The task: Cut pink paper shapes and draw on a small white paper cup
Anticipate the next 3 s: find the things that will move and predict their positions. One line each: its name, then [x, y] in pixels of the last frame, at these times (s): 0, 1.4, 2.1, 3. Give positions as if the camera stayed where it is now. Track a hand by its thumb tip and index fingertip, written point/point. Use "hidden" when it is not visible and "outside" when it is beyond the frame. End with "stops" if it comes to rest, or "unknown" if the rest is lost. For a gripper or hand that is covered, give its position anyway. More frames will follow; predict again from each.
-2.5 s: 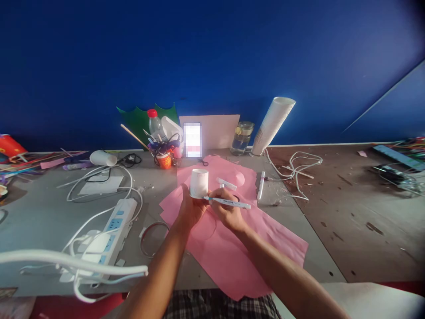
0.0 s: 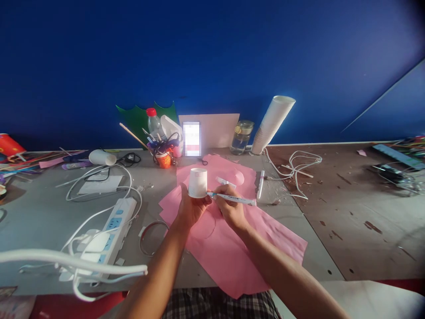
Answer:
left hand: [181, 179]/[205, 185] [190, 179]/[206, 181] [193, 180]/[207, 183] [199, 183]/[209, 182]

